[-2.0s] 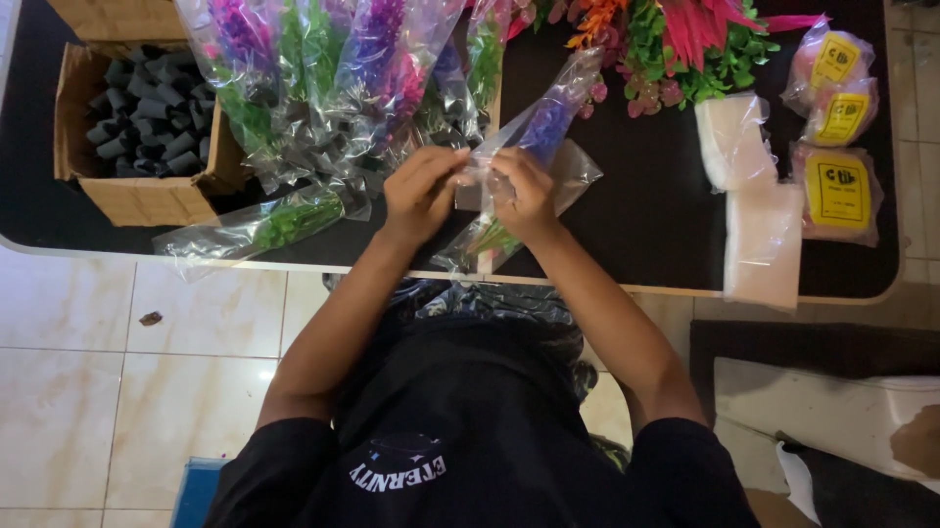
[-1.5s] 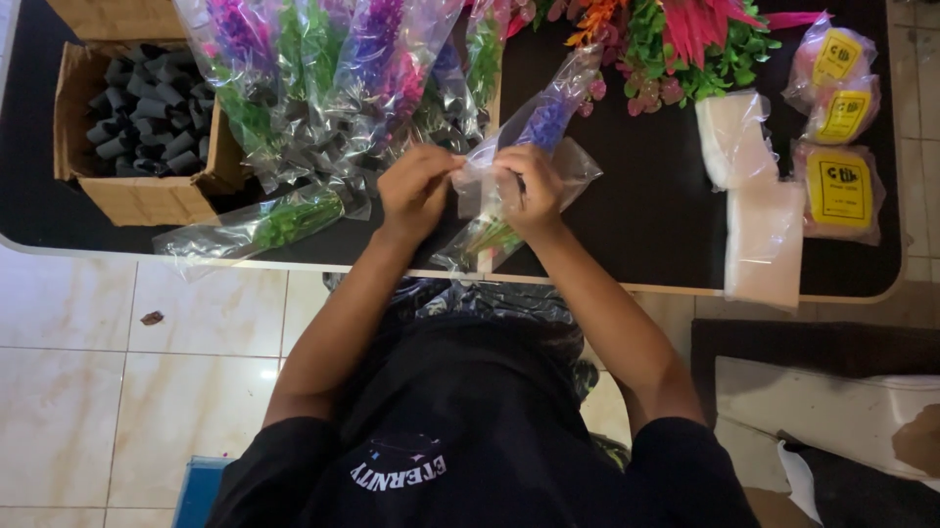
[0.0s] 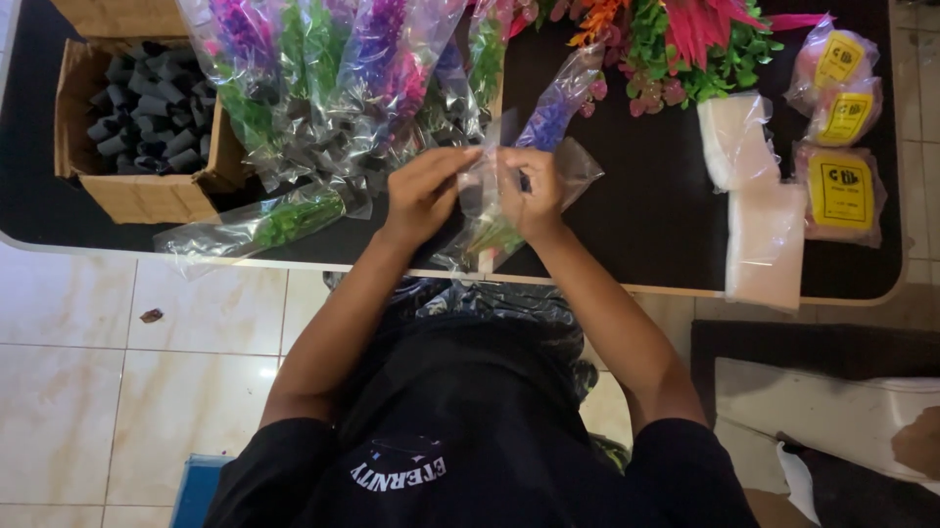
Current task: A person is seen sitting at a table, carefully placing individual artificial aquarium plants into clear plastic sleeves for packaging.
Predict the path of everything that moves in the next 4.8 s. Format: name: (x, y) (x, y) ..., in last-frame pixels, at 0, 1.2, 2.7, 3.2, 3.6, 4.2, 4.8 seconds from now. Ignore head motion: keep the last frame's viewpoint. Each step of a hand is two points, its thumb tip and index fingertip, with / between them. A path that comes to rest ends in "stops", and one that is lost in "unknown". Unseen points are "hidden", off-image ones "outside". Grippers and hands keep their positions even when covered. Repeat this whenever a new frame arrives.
clear plastic sleeve: (486, 173) (505, 198) (478, 197) (496, 197) (489, 201) (493, 204) (508, 192)
left hand: (466, 169)/(478, 157) (469, 166)/(469, 145) (469, 161)/(466, 153) (462, 157)/(460, 150) (450, 153)/(451, 147) (462, 157)/(461, 147) (487, 176)/(476, 152)
right hand: (498, 154)/(503, 159) (506, 168)/(490, 162) (502, 154)/(489, 152) (476, 170)/(478, 165) (486, 165)/(484, 173) (486, 165)/(488, 175) (495, 154)/(501, 156)

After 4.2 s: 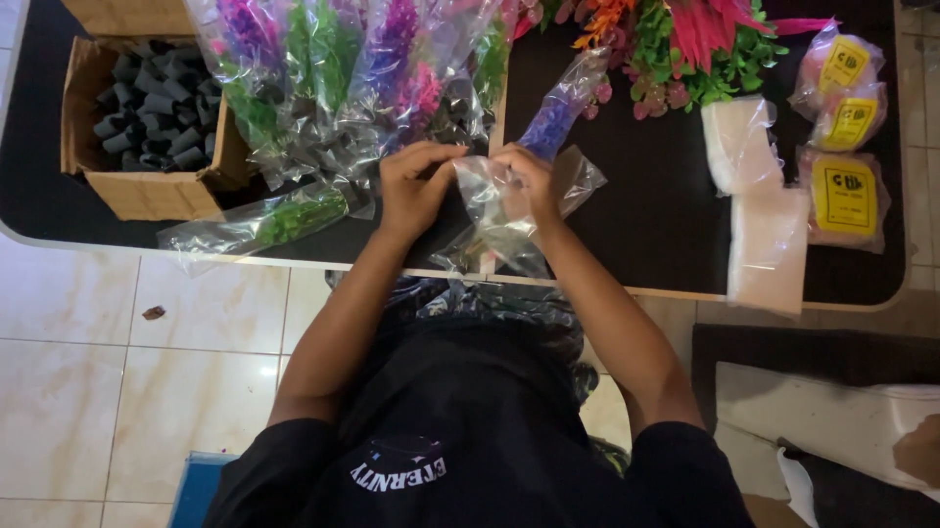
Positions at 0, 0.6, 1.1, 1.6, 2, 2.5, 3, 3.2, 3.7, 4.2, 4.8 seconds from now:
clear plastic sleeve: (496, 205) (511, 194) (499, 191) (459, 163) (436, 155) (426, 140) (450, 125) (446, 123) (432, 148) (419, 157) (397, 148)
left hand: (466, 158)/(465, 148) (491, 177)/(480, 153) (472, 163)/(464, 146) (427, 139)/(418, 135) (392, 115)/(387, 117) (369, 108)/(364, 105) (396, 111)/(377, 106) (384, 116)/(357, 104) (346, 145)/(317, 112) (330, 158)/(314, 125) (301, 147)/(277, 105)
right hand: (490, 167)/(491, 177) (499, 156)/(504, 158) (498, 161)/(500, 162) (488, 183)/(488, 187) (460, 214)/(474, 162) (458, 222)/(483, 156) (523, 164)/(514, 143) (534, 152)/(533, 139) (536, 144)/(554, 141) (526, 153)/(539, 154) (503, 172)/(511, 134)

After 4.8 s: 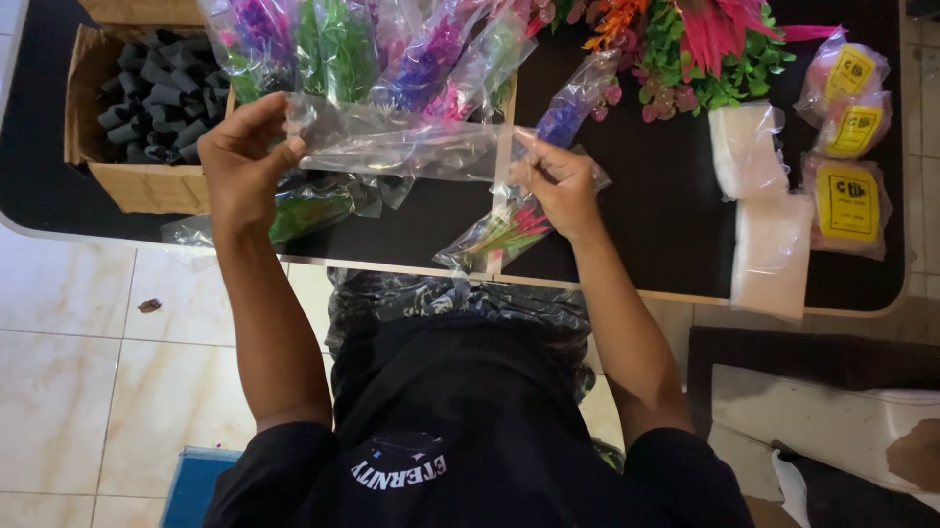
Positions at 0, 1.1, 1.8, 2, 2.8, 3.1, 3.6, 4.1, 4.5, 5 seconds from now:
clear plastic sleeve: (404, 144) (387, 194) (430, 261) (419, 277) (420, 284) (404, 277) (402, 243) (394, 199) stops
green artificial plant with small pink flower: hidden hidden outside outside outside outside (630, 73) (612, 123) (590, 132) (581, 143)
left hand: (308, 140)/(284, 97) (485, 215)/(495, 156) (524, 286)/(532, 250) (532, 293)/(539, 256) (533, 298)/(542, 263) (526, 287)/(534, 251) (517, 243)/(515, 194) (510, 198)/(499, 144) (506, 201)/(499, 151) (503, 192)/(494, 144)
right hand: (510, 171)/(518, 133) (508, 183)/(505, 171) outside/(475, 18) outside/(436, 12) outside outside (646, 107)/(632, 106) (609, 139)/(608, 126) (585, 148)/(583, 141) (571, 154)/(577, 113)

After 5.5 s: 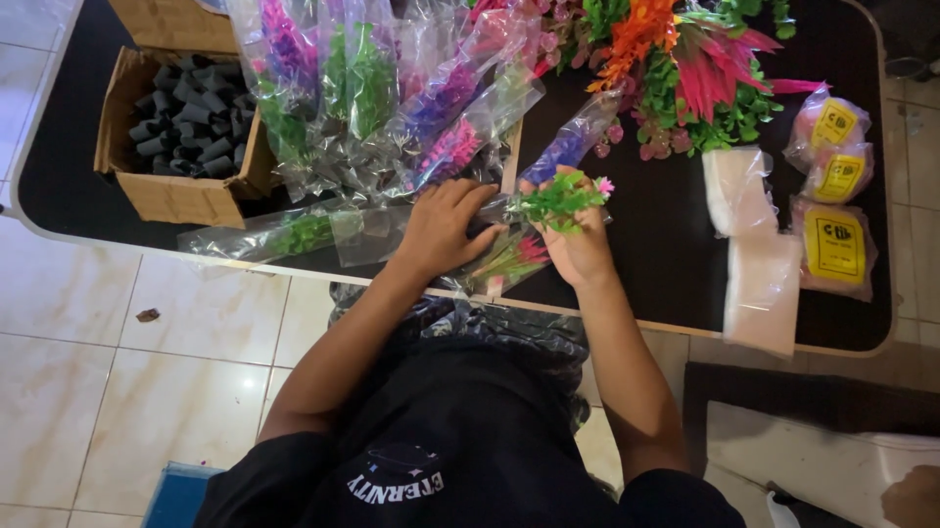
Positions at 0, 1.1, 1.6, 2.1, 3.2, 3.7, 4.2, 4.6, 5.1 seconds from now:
green artificial plant with small pink flower: (558, 199) (546, 198) (543, 199) (540, 208) (531, 215) (538, 221) (537, 236) stops
left hand: (504, 228)/(498, 188) (507, 232)/(497, 199) (509, 228)/(497, 200) (509, 234)/(499, 201) (507, 240)/(497, 210) (507, 242)/(501, 208) (507, 254)/(503, 222) stops
right hand: (550, 206)/(564, 165) (538, 225)/(553, 199) (530, 225)/(562, 180) (540, 216)/(571, 198) (528, 228)/(542, 211) (523, 238)/(540, 212) (522, 270)/(541, 176) (519, 264)/(529, 193) (536, 233)/(538, 200)

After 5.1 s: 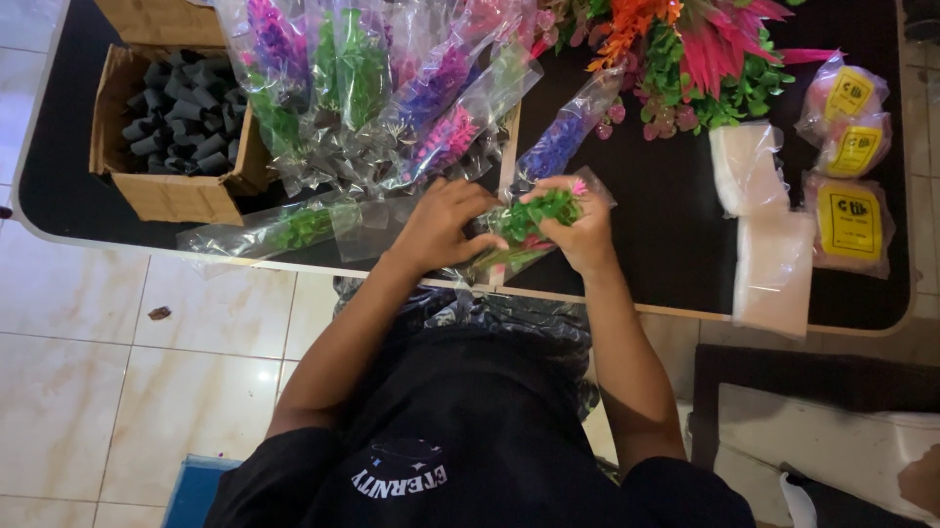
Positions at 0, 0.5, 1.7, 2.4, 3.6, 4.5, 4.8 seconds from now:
green artificial plant with small pink flower: (535, 214) (531, 216) (535, 202) (525, 213) (583, 183) (572, 185) (566, 192)
left hand: (508, 247)/(502, 210) (506, 243)/(489, 212) (503, 229)/(498, 197) (508, 240)/(497, 205) (511, 236)/(502, 172) (505, 246)/(514, 195) (508, 242)/(516, 190)
right hand: (535, 218)/(536, 184) (510, 254)/(526, 172) (518, 225)/(545, 167) (528, 230)/(532, 179) (586, 192)/(609, 164) (579, 194)/(593, 166) (570, 197)/(592, 166)

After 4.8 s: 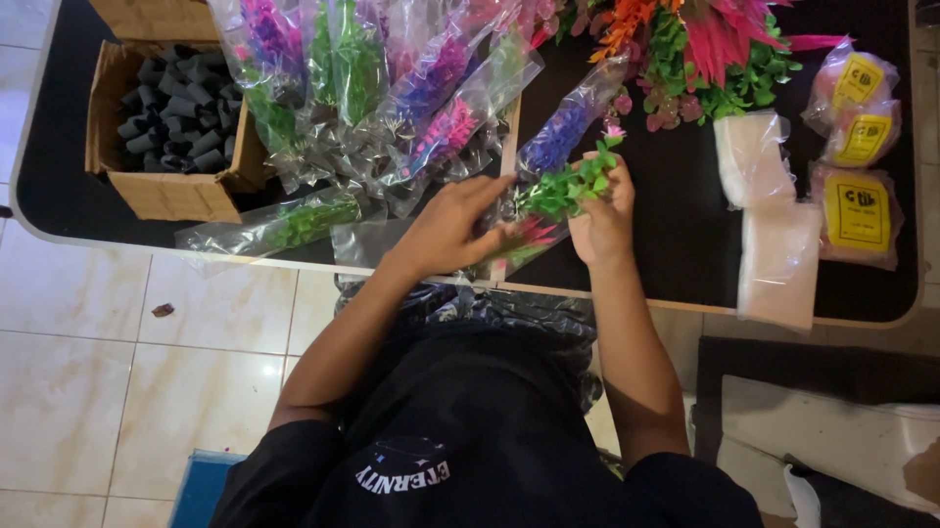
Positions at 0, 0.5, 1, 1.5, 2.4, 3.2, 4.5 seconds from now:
clear plastic sleeve: (394, 241) (394, 245) (394, 242) (395, 240) (379, 207) (375, 223) (371, 235)
green artificial plant with small pink flower: (567, 185) (555, 195) (550, 201) (554, 199) (513, 211) (513, 216) (509, 226)
left hand: (509, 236)/(516, 184) (510, 235)/(517, 180) (513, 240)/(508, 167) (513, 240)/(511, 166) (486, 205)/(503, 172) (490, 226)/(483, 169) (483, 254)/(497, 199)
right hand: (571, 190)/(593, 159) (556, 198)/(579, 165) (545, 204)/(563, 170) (555, 197)/(567, 164) (503, 203)/(508, 175) (507, 206)/(509, 197) (500, 227)/(491, 207)

